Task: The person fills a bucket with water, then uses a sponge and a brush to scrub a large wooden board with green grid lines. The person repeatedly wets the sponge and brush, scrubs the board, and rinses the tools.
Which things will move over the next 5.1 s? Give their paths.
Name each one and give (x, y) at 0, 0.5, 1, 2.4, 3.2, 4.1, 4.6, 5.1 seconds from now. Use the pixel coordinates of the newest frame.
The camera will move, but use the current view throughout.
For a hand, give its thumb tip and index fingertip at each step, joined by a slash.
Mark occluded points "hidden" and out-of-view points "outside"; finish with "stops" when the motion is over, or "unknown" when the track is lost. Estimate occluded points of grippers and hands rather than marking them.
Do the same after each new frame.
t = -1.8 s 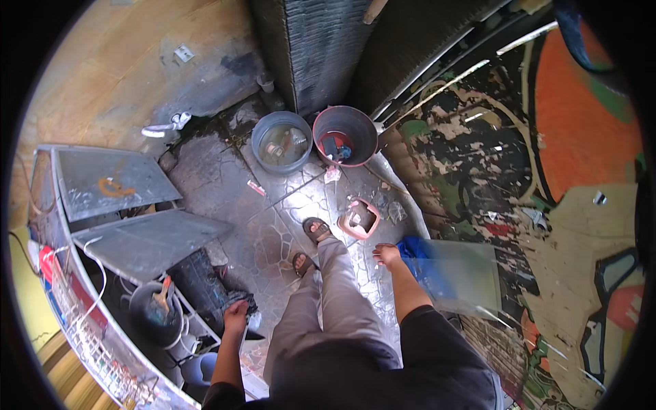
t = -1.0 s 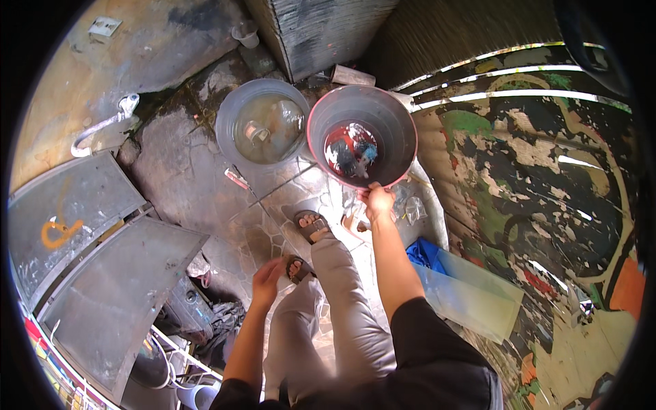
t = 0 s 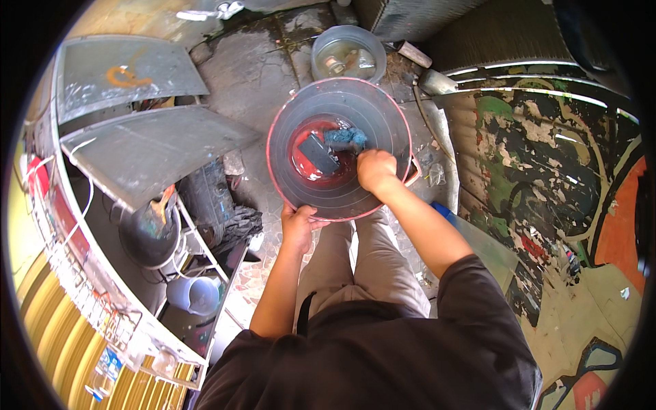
red plastic bucket: (339, 150) (313, 224) (380, 250) (347, 223) (246, 344) (252, 394) outside outside
blue-bristled scrub brush with grey handle: (348, 140) (372, 119) (394, 87) (366, 161) (193, 246) (133, 301) stops
flat dark grey-green sponge: (318, 155) (318, 155) (318, 155) (318, 155) (318, 155) (318, 155) (295, 245) (295, 266)
left hand: (311, 208)/(306, 191) (283, 237)/(273, 210) (302, 230)/(290, 201) (300, 244)/(291, 223) (289, 310)/(268, 300) (282, 344)/(272, 328) (293, 368)/(270, 347) (295, 360)/(282, 344)
right hand: (366, 168)/(368, 161) (432, 185)/(437, 157) (489, 214)/(496, 167) (403, 201)/(407, 174) (246, 288)/(226, 268) (199, 318)/(188, 301) (297, 248)/(295, 233) (304, 270)/(298, 254)

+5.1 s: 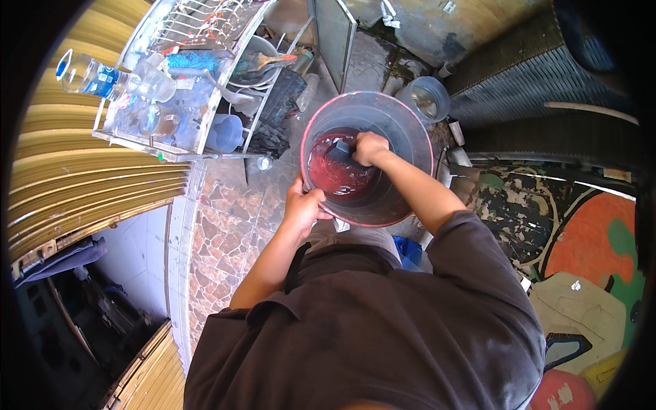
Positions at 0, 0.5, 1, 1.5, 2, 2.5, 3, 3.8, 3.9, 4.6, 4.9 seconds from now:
red plastic bucket: (367, 159) (355, 137) (341, 135) (327, 152) (297, 154) (304, 151) (383, 137) (423, 142) (427, 137) (517, 124) (556, 145)
flat dark grey-green sponge: (343, 155) (363, 125) (359, 105) (360, 109) (216, 71) (192, 74) stops
left hand: (322, 193)/(318, 175) (313, 175)/(310, 161) (303, 176)/(299, 162) (300, 189)/(289, 168) (285, 198)/(270, 178) (290, 193)/(276, 176) (346, 139)/(342, 134) (337, 170)/(328, 171) (331, 176)/(322, 176) (267, 213)/(264, 212) (277, 216)/(277, 212)
right hand: (358, 154)/(356, 146) (378, 128)/(372, 118) (380, 115)/(373, 105) (354, 118)/(353, 110) (211, 68)/(215, 61) (272, 115)/(272, 98) (372, 183)/(382, 185) (450, 146)/(447, 153) (457, 142)/(453, 148) (526, 179)/(523, 171) (548, 206)/(542, 194)

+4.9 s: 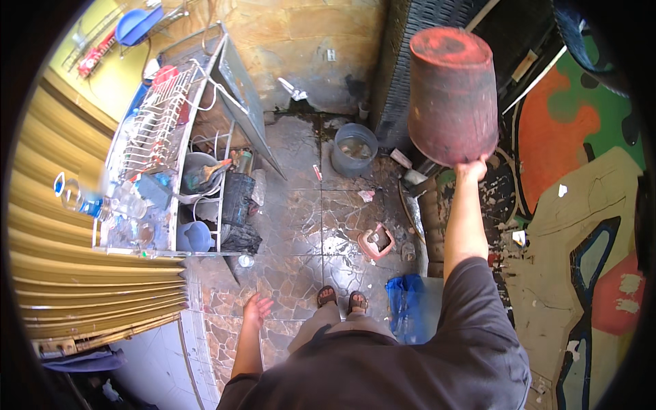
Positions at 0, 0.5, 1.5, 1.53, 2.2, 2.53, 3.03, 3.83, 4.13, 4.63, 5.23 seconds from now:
red plastic bucket: (453, 97) (418, 150) (301, 103) (302, 106) (305, 132) (309, 136) (305, 122) stops
left hand: (257, 293)/(260, 292) (257, 293)/(260, 293) (301, 118)/(308, 129) (301, 123)/(308, 132) (305, 149)/(307, 149) (311, 152)/(312, 155) (310, 112)/(312, 114) (309, 123)/(311, 125) (311, 126)/(312, 127) (303, 123)/(320, 122) (307, 130)/(311, 126)
right hand: (485, 151)/(477, 149) (432, 139)/(439, 147) (313, 121)/(313, 119) (314, 123)/(314, 122) (303, 99)/(305, 105) (306, 102)/(307, 95) (310, 110)/(304, 114) (311, 124)/(311, 124) (315, 121)/(312, 121) (314, 122)/(313, 123) (310, 125)/(307, 125)

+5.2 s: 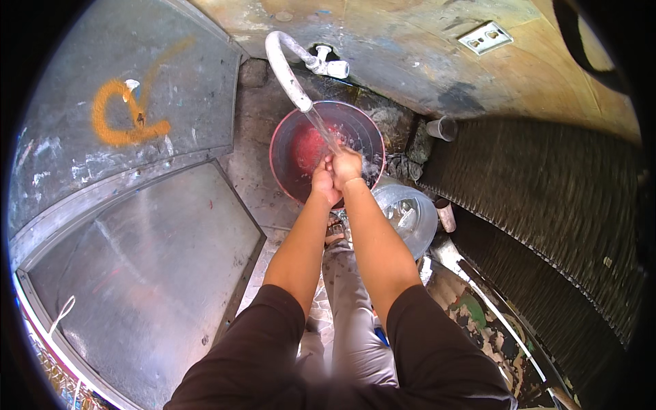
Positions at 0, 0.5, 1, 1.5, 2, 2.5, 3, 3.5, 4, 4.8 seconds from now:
red plastic bucket: (327, 153) (327, 153) (327, 153) (327, 153) (333, 149) (362, 350) (362, 371) (371, 346) (420, 374) outside
left hand: (325, 156)/(336, 153) (356, 158)/(360, 157) (359, 154)/(361, 151) (291, 221)/(289, 220) (279, 320)/(275, 315) (218, 378)/(219, 375) (215, 401)/(215, 398) (223, 402)/(221, 398) outside/(209, 406) (221, 406)/(217, 401)
right hand: (335, 147)/(330, 147) (366, 109)/(367, 103) (356, 67)/(349, 77) (317, 160)/(321, 147) (334, 177)/(336, 176) (414, 365)/(430, 356) (392, 380)/(397, 375) (410, 356)/(407, 357) (444, 388)/(444, 381) outside

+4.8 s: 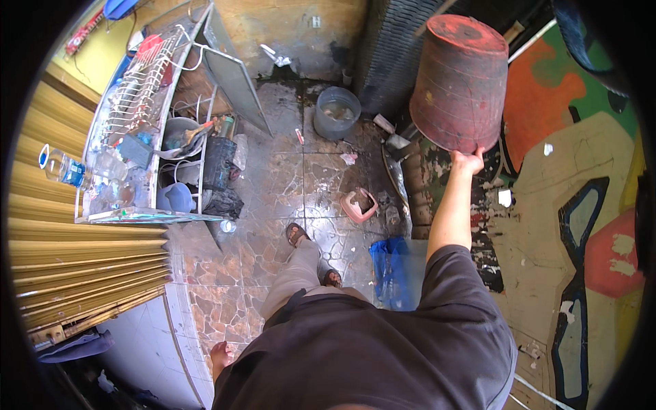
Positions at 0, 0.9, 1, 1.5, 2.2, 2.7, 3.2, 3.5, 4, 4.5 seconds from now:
red plastic bucket: (459, 85) (374, 95) (340, 79) (285, 82) (298, 98) (289, 86) (289, 86) (289, 86) (292, 93) (300, 84)
left hand: (229, 343)/(225, 338) (268, 132)/(270, 131) (282, 117)/(283, 117) (285, 94)/(284, 96) (293, 114)/(292, 116) (292, 112)/(291, 115) (291, 118)/(291, 120) (291, 111)/(291, 114) (292, 108)/(292, 110) (292, 114)/(292, 116)
right hand: (483, 145)/(473, 140) (401, 96)/(402, 98) (367, 78)/(369, 78) (291, 87)/(289, 88) (308, 108)/(305, 108) (295, 71)/(298, 69) (286, 71)/(289, 69) (292, 66)/(298, 58) (314, 107)/(317, 107) (317, 126)/(320, 128)

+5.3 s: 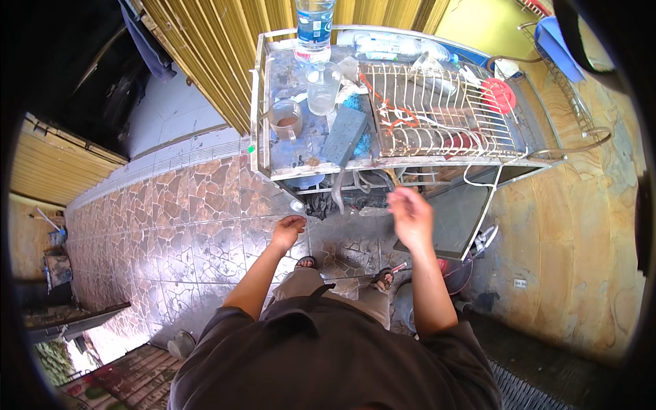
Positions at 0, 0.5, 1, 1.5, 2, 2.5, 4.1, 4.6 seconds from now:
blue-bristled scrub brush with grey handle: (358, 141) (368, 145) (348, 154) (455, 280) (457, 285) (452, 259) (432, 271) (432, 271)
flat dark grey-green sponge: (344, 135) (348, 132) (323, 164) (409, 232) (456, 279) (458, 267) (450, 261) hidden
left hand: (304, 219)/(304, 220) (354, 158)/(332, 135) (331, 178)/(328, 159) (404, 246)/(419, 227) (454, 282)/(457, 279) (457, 271)/(456, 269) (428, 273)/(417, 273) (455, 261)/(452, 263)
right hand: (398, 197)/(403, 191) (340, 187)/(348, 180) (337, 229)/(352, 208) (412, 321)/(433, 317) (449, 304)/(449, 305) (457, 276)/(456, 276) (412, 317)/(411, 318) (442, 274)/(441, 273)

